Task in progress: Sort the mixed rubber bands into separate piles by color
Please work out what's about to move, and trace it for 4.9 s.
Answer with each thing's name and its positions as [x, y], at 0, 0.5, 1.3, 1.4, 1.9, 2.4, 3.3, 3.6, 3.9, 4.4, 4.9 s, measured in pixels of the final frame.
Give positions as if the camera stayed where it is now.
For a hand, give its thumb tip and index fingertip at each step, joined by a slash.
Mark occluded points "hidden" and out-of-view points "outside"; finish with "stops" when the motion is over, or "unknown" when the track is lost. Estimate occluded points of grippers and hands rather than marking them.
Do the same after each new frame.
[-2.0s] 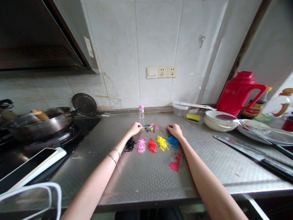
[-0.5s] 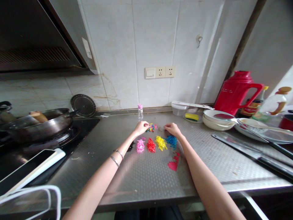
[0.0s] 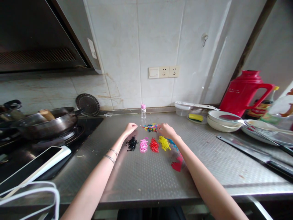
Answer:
red rubber band: hidden [156, 129] [154, 137] hidden hidden hidden hidden hidden hidden hidden hidden
yellow rubber band: hidden hidden hidden hidden [146, 129] [145, 128] [150, 128] [160, 137] hidden hidden hidden
left hand: [137, 126]/[138, 127] [138, 127]/[139, 129] [139, 128]/[139, 130] [140, 128]/[140, 130] [146, 129]/[146, 129] [143, 127]/[144, 128] [149, 128]/[149, 129] [160, 138]/[161, 139] [158, 136]/[159, 137] [142, 125]/[142, 126] [141, 126]/[141, 127]
right hand: [159, 130]/[158, 130] [157, 131]/[157, 132] [157, 137]/[154, 137] [158, 134]/[155, 134] [163, 129]/[162, 129] [164, 128]/[163, 129] [165, 129]/[164, 129] [166, 129]/[164, 129] [165, 129]/[164, 129] [158, 131]/[158, 131] [158, 131]/[158, 132]

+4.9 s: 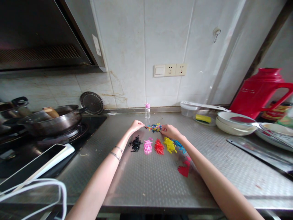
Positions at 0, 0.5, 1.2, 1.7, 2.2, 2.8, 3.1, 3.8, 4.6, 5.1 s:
pink rubber band: [160, 130] [163, 128] [144, 137] hidden hidden hidden hidden hidden hidden hidden
black rubber band: hidden hidden hidden [146, 127] [146, 128] [145, 126] [144, 125] [136, 139] hidden hidden
left hand: [145, 126]/[145, 126] [145, 127]/[145, 127] [144, 126]/[144, 128] [144, 128]/[146, 125] [145, 127]/[146, 127] [144, 126]/[144, 127] [143, 124]/[143, 126] [136, 141]/[135, 141] [136, 136]/[134, 137] [135, 135]/[133, 137]
right hand: [162, 132]/[163, 133] [165, 130]/[165, 131] [144, 137]/[144, 137] [174, 125]/[173, 126] [179, 127]/[178, 127] [179, 127]/[177, 128] [179, 127]/[178, 127] [178, 127]/[177, 128] [165, 129]/[164, 126] [166, 128]/[165, 124]

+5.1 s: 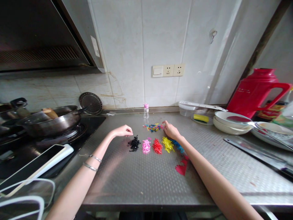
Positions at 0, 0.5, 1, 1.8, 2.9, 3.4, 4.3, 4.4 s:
red rubber band: [163, 127] [153, 131] [153, 131] hidden hidden hidden hidden hidden
red rubber band: hidden hidden hidden [145, 127] [155, 140] hidden hidden hidden
left hand: [133, 135]/[131, 137] [133, 135]/[131, 137] [134, 136]/[133, 138] [144, 128]/[144, 128] [155, 140]/[156, 141] [145, 130]/[145, 132] [139, 128]/[139, 130] [139, 128]/[139, 130]
right hand: [165, 128]/[163, 124] [156, 133]/[152, 130] [157, 133]/[152, 132] [176, 127]/[173, 126] [175, 127]/[173, 127] [165, 130]/[165, 129] [163, 127]/[164, 128] [163, 127]/[164, 128]

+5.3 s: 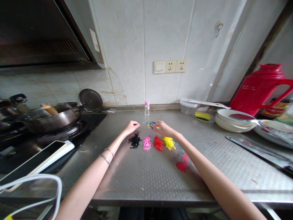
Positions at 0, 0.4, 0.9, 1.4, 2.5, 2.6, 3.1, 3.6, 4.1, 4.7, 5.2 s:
yellow rubber band: hidden hidden hidden [151, 127] [150, 126] [150, 126] [150, 126] [167, 134] hidden hidden hidden
left hand: [140, 125]/[140, 127] [141, 126]/[141, 128] [143, 127]/[144, 127] [150, 128]/[149, 128] [150, 127]/[150, 128] [150, 127]/[150, 128] [149, 125]/[150, 128] [166, 133]/[166, 135] [155, 124]/[156, 125] [146, 124]/[145, 125] [146, 124]/[145, 126]
right hand: [155, 129]/[154, 131] [156, 130]/[154, 132] [170, 124]/[169, 125] [171, 124]/[169, 125] [171, 125]/[169, 125] [171, 125]/[169, 125] [171, 125]/[169, 125] [171, 124]/[169, 125] [170, 125]/[169, 125] [162, 125]/[164, 126] [162, 125]/[162, 125]

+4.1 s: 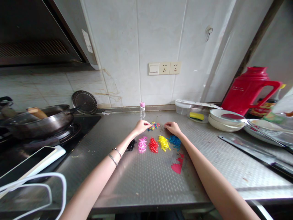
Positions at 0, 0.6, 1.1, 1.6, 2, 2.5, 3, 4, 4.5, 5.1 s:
blue rubber band: hidden [156, 125] [156, 125] [160, 126] [162, 130] [168, 139] [170, 140] [171, 140] [171, 140] hidden
left hand: [151, 126]/[151, 127] [141, 125]/[141, 127] stops
right hand: [166, 126]/[164, 126] [157, 126]/[159, 128] [158, 126]/[158, 126] [161, 127]/[161, 128] [166, 134]/[163, 133] [171, 140]/[168, 138] [174, 139]/[169, 140] [171, 141]/[172, 141] [171, 141]/[173, 141] [170, 127]/[168, 129]

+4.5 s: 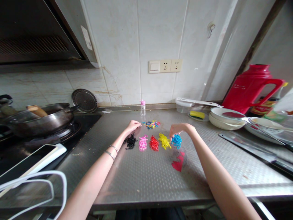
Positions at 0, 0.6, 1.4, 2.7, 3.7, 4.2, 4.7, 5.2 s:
black rubber band: hidden hidden hidden hidden hidden [148, 126] [145, 127] [132, 135]
left hand: [141, 125]/[141, 127] [141, 125]/[141, 127] [148, 127]/[148, 127] [142, 126]/[142, 127] [129, 130]/[128, 133] [127, 126]/[128, 128] stops
right hand: [171, 139]/[173, 139] [170, 125]/[168, 128] [172, 123]/[169, 125] [173, 123]/[171, 124] [169, 123]/[166, 122] [151, 127]/[148, 127] [148, 127]/[145, 127] [136, 134]/[131, 133]

